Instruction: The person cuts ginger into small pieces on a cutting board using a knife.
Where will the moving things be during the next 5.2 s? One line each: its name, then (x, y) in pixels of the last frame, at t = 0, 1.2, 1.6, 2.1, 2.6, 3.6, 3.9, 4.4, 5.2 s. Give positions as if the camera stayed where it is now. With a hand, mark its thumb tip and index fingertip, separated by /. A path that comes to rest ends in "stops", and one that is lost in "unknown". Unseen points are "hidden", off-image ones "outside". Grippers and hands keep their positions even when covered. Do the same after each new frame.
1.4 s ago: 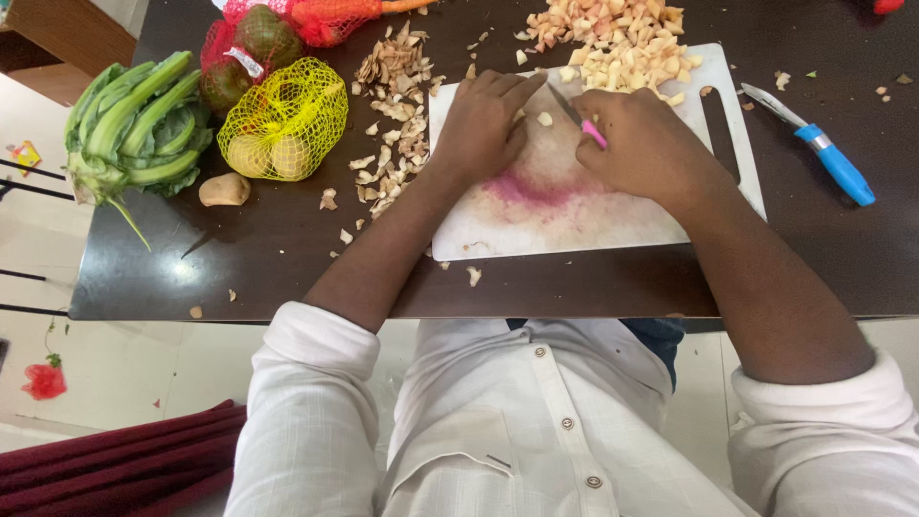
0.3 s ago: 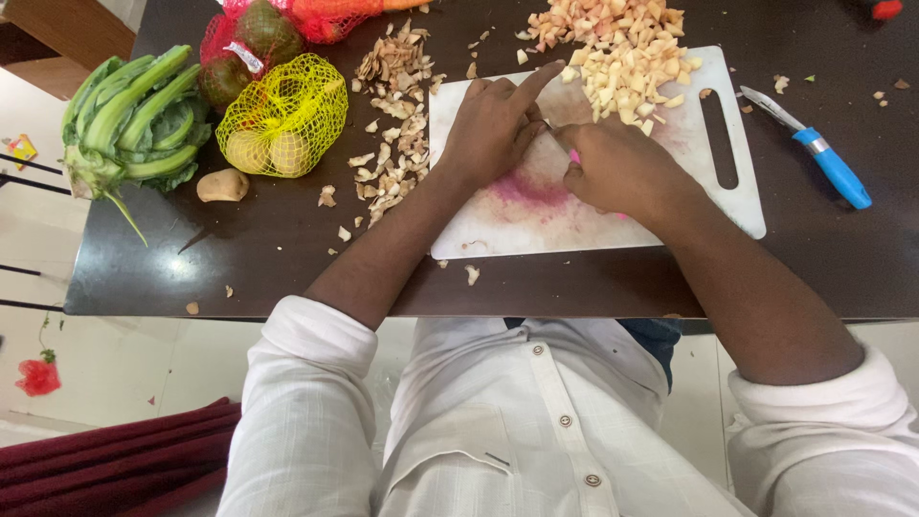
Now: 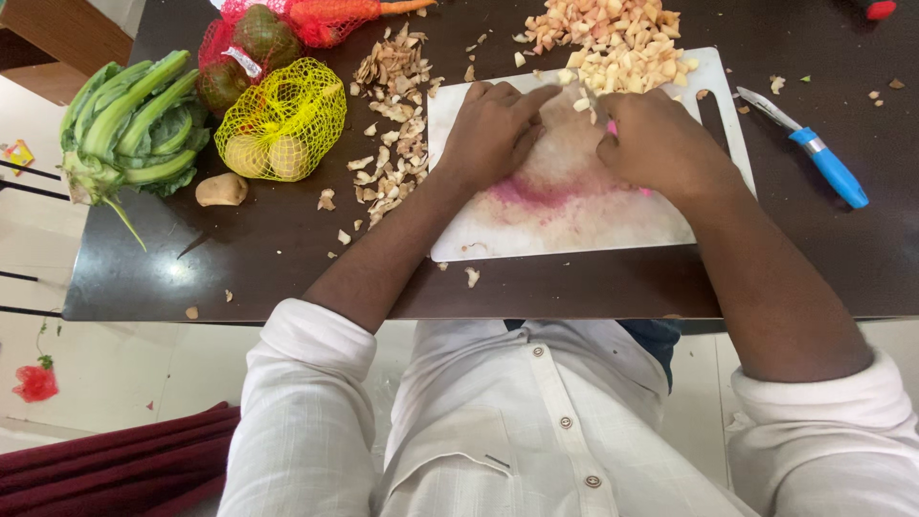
pink-handled knife: (603, 118) (573, 134) (565, 137) (559, 126) (579, 239) (561, 113) (561, 112) (555, 106) (563, 99)
small peeled ginger slice: hidden (520, 119) (533, 125) (531, 113) (554, 227) (533, 94) stops
left hand: (540, 130)/(552, 87) (517, 128)/(515, 114) (532, 135)/(541, 114) (525, 147)/(526, 127) (552, 240)/(554, 224) (534, 108)/(524, 91) stops
right hand: (608, 142)/(602, 110) (582, 153)/(567, 108) (574, 158)/(553, 114) (565, 142)/(547, 104) (594, 253)/(567, 222) (564, 130)/(547, 87) (566, 130)/(556, 105) (561, 123)/(550, 96) (572, 123)/(567, 98)

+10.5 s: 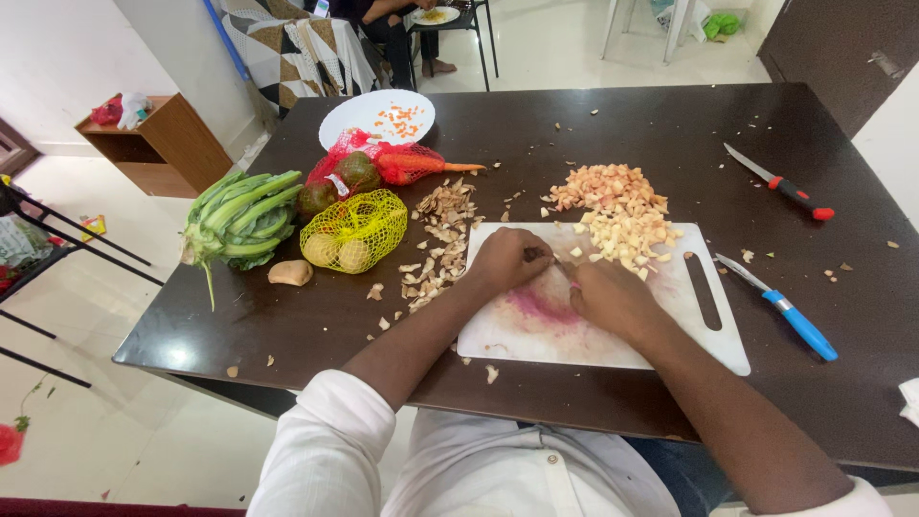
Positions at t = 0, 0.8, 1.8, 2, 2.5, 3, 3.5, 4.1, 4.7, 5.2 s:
pink-handled knife: (569, 279) (601, 266) (575, 279) (607, 259) (559, 279) (547, 272) (544, 276) (543, 286) (596, 253) (585, 263)
peeled ginger chunk: hidden (499, 260) (507, 261) (506, 264) (534, 270) (535, 270) (532, 266) (536, 268) (518, 255) (553, 272)
left hand: (548, 264)/(548, 256) (580, 281)/(578, 255) (511, 272)/(510, 254) (496, 289)/(511, 259) (527, 286)/(526, 264) (532, 289)/(526, 267) (530, 285)/(539, 254) (531, 285)/(544, 264) (522, 268)/(532, 238) (557, 289)/(547, 269)
right hand: (579, 291)/(573, 274) (607, 279)/(598, 263) (586, 294)/(567, 268) (608, 273)/(600, 244) (563, 295)/(549, 268) (551, 306)/(550, 276) (553, 307)/(553, 270) (546, 314)/(552, 294) (608, 275)/(604, 263) (590, 276)/(589, 267)

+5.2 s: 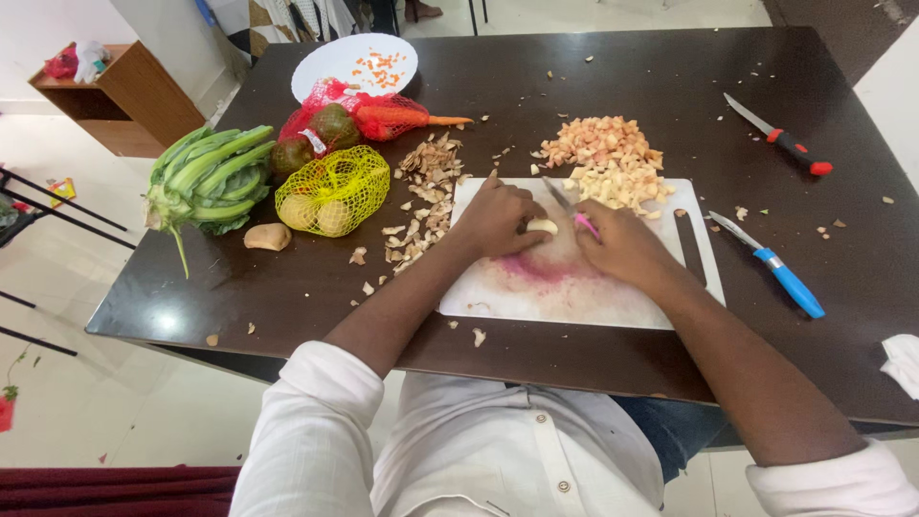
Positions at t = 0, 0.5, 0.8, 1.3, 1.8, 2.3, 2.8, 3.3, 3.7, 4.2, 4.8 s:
pink-handled knife: (574, 215) (570, 232) (567, 233) (565, 232) (586, 228) (570, 230) (568, 230) (557, 231) (556, 231) (566, 233) (565, 235)
left hand: (546, 243)/(535, 223) (542, 228)/(526, 225) (538, 222)/(526, 223) (540, 220)/(528, 221) (541, 220)/(528, 219) (539, 221)/(528, 220) (548, 237)/(535, 226) (547, 234)/(536, 226) (543, 233)/(537, 225) (552, 235)/(546, 218) (539, 236)/(535, 221)
right hand: (579, 229)/(579, 220) (575, 250)/(565, 214) (574, 249)/(562, 211) (573, 250)/(562, 215) (593, 246)/(580, 207) (575, 248)/(565, 211) (573, 247)/(560, 212) (575, 257)/(560, 214) (573, 255)/(562, 212) (581, 257)/(581, 248) (577, 248)/(567, 233)

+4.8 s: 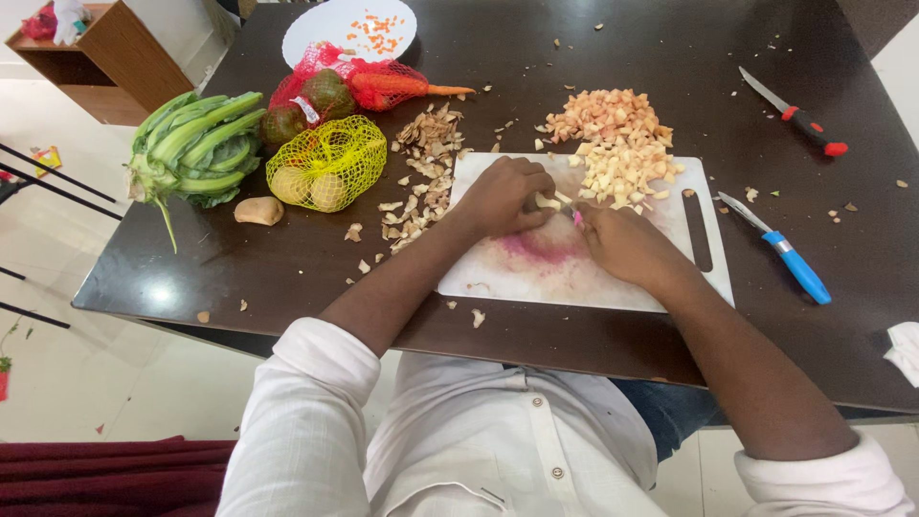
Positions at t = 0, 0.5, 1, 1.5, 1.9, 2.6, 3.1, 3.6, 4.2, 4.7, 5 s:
pink-handled knife: (573, 213) (570, 216) (589, 191) (580, 219) (622, 185) (574, 219) (555, 227) (552, 232) (596, 207) (592, 211) (587, 215)
left hand: (546, 213)/(543, 197) (540, 189)/(537, 179) (514, 181)/(540, 153) (540, 219)/(553, 206) (537, 208)/(551, 188) (543, 212)/(538, 200) (522, 205)/(515, 196) (529, 209)/(518, 202) (544, 203)/(582, 155) (550, 227)/(569, 186) (560, 227)/(567, 183)
right hand: (585, 227)/(575, 211) (582, 233)/(581, 209) (596, 209)/(592, 219) (598, 238)/(585, 218) (637, 201)/(627, 192) (581, 240)/(574, 217) (563, 247)/(547, 207) (562, 254)/(548, 211) (601, 226)/(593, 194) (593, 230)/(589, 194) (587, 235)/(585, 200)

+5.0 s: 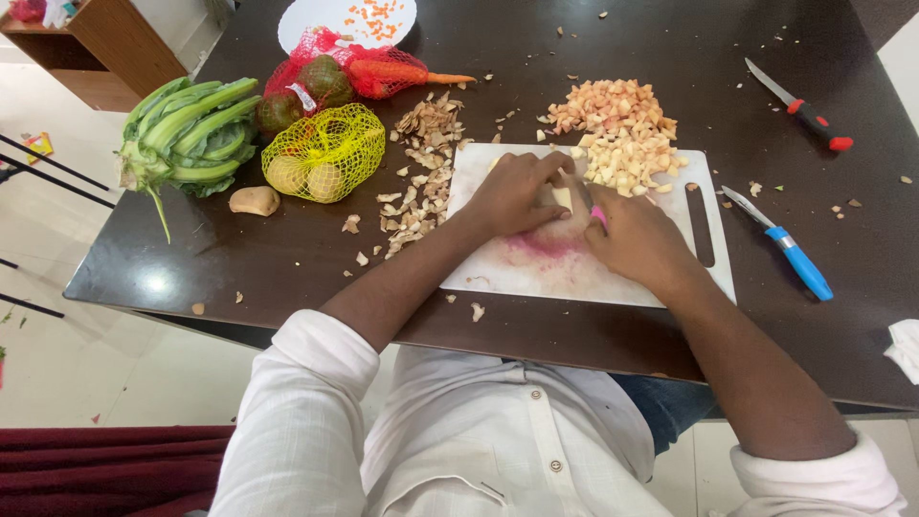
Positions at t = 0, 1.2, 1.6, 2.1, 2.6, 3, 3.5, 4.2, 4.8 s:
pink-handled knife: (592, 208) (569, 207) (573, 205) (605, 222) (598, 204) (575, 201) (589, 205) stops
left hand: (563, 220)/(571, 175) (555, 195)/(558, 172) (554, 190)/(558, 187) (518, 196)/(538, 179) (553, 195)/(544, 192) (552, 194)/(543, 193) (548, 194)/(544, 193) stops
right hand: (591, 229)/(590, 193) (586, 229)/(570, 189) (582, 230)/(577, 194) (611, 241)/(601, 223) (604, 227)/(593, 178) (589, 231)/(577, 192) (596, 225)/(588, 186) stops

